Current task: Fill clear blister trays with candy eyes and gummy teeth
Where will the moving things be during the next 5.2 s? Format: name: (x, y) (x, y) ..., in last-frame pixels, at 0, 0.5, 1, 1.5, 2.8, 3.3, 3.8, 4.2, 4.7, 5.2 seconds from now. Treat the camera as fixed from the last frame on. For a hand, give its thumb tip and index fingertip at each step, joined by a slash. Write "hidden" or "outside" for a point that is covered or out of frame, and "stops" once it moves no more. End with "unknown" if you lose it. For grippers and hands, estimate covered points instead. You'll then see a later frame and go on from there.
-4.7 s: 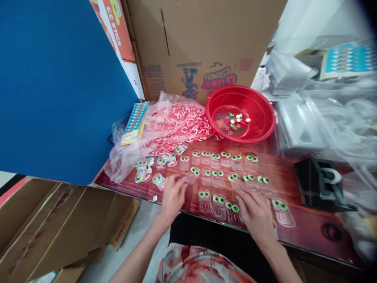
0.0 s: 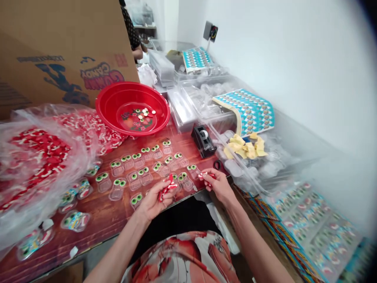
handful of red and white gummy teeth: (168, 188) (169, 191) (169, 192) (168, 192) (158, 174) (152, 177) (157, 175) (151, 182) (142, 193) (143, 204)
handful of red and white gummy teeth: (206, 178) (199, 174) (193, 185) (190, 186) (182, 165) (180, 168) hidden hidden hidden (178, 197)
left hand: (171, 182)/(168, 184) (173, 186)/(171, 186) (174, 185)/(171, 186) (173, 186)/(172, 184) (168, 171)/(166, 173) (160, 176)/(158, 175) (160, 173)/(163, 169) (163, 174)/(165, 171) (147, 182)/(152, 183) (149, 197)/(147, 197)
right hand: (201, 174)/(203, 174) (198, 174)/(196, 175) (192, 183)/(186, 182) (183, 185)/(179, 186) (175, 165)/(173, 165) (176, 168)/(173, 168) (178, 186)/(176, 188) (178, 188)/(172, 190) (176, 183)/(172, 185) (169, 201)/(170, 196)

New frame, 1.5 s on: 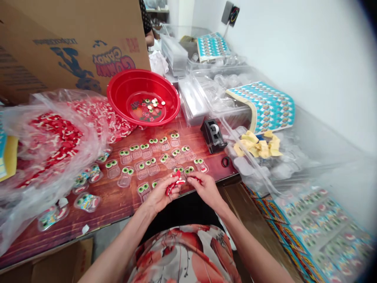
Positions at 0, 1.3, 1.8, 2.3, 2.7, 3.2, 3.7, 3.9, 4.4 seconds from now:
handful of red and white gummy teeth: (174, 184) (165, 166) (159, 169) (164, 167) (158, 173) (149, 182) (150, 193) (146, 194) (143, 197)
handful of red and white gummy teeth: (197, 181) (189, 158) (188, 162) hidden hidden hidden (184, 190) (183, 191) hidden
left hand: (180, 178)/(178, 177) (176, 163)/(173, 165) (167, 168)/(165, 167) (167, 165)/(170, 161) (170, 166)/(172, 164) (154, 172)/(158, 174) (156, 188)/(154, 188) (153, 188)/(151, 189) (150, 193)/(152, 192)
right hand: (190, 179)/(186, 179) (183, 158)/(180, 158) (183, 161)/(181, 161) (184, 179)/(182, 181) (184, 181)/(178, 183) (182, 176)/(178, 178) (175, 193)/(176, 189) (175, 191)/(175, 192) (176, 191)/(173, 193)

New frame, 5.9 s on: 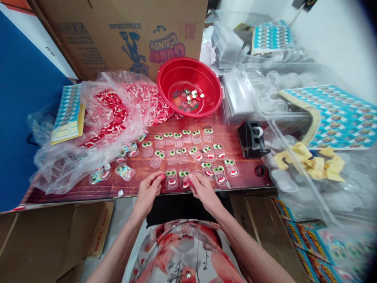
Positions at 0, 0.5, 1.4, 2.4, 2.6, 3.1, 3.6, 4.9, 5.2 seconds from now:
handful of red and white gummy teeth: (159, 179) hidden hidden hidden hidden hidden (147, 170) hidden hidden
left hand: (163, 175)/(164, 174) (152, 161)/(153, 160) (152, 164)/(154, 161) (152, 166)/(157, 161) (154, 168)/(158, 160) (154, 168)/(159, 165) (153, 161)/(153, 161) (147, 150)/(150, 149) (148, 147)/(149, 150)
right hand: (188, 176)/(185, 182) (179, 166)/(176, 166) (177, 161)/(170, 161) (178, 162)/(179, 159) (173, 166)/(170, 167) (165, 160)/(161, 162) (186, 155)/(183, 153) (205, 157)/(208, 152) (205, 152)/(209, 151)

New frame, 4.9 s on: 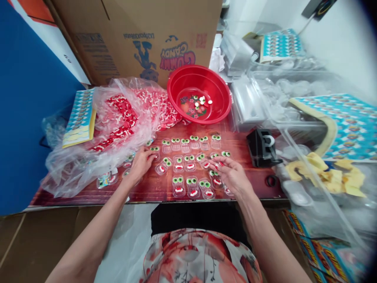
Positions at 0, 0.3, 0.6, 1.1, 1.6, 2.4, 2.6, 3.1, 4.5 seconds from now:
handful of red and white gummy teeth: hidden hidden hidden hidden hidden (187, 158) (180, 155) (175, 152) hidden
left hand: (155, 156)/(158, 154) (157, 152)/(158, 155) (193, 171)/(191, 175) (191, 153)/(190, 153) (207, 145)/(209, 147) (196, 144)/(196, 150) (187, 148)/(188, 146) (177, 149)/(180, 142) (177, 146)/(181, 145)
right hand: (216, 166)/(218, 161) (216, 161)/(220, 159) (190, 169)/(183, 164) (216, 147)/(214, 148) (221, 143)/(218, 141) (197, 152)/(195, 154) (204, 145)/(199, 146) (193, 144)/(188, 144) (190, 149)/(188, 151)

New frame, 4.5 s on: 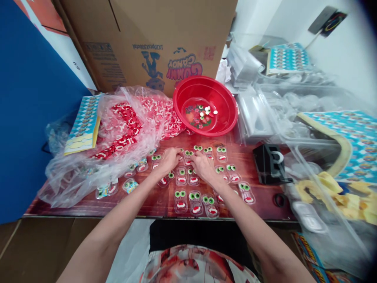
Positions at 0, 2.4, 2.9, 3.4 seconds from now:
yellow cloth: (342, 197) hidden hidden (222, 199)
left hand: (179, 157)/(184, 156) (203, 195)/(202, 186) (288, 241)/(277, 206) (236, 204)/(235, 199)

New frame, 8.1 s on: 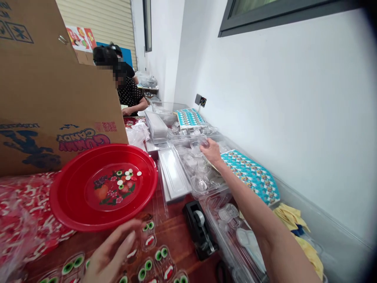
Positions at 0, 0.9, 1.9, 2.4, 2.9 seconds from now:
stack of clear blister lids: (198, 147) (152, 208) (126, 248) (128, 254) (128, 253)
clear blister lids: hidden hidden hidden (193, 162) (199, 156)
left hand: (135, 232)/(138, 223) (146, 197)/(157, 190) (126, 233)/(135, 222) (136, 246)/(139, 229) (138, 244)/(141, 229)
right hand: (201, 147)/(202, 146) (186, 163)/(184, 154) (186, 166)/(189, 161) (192, 166)/(190, 163) (201, 155)/(198, 151)

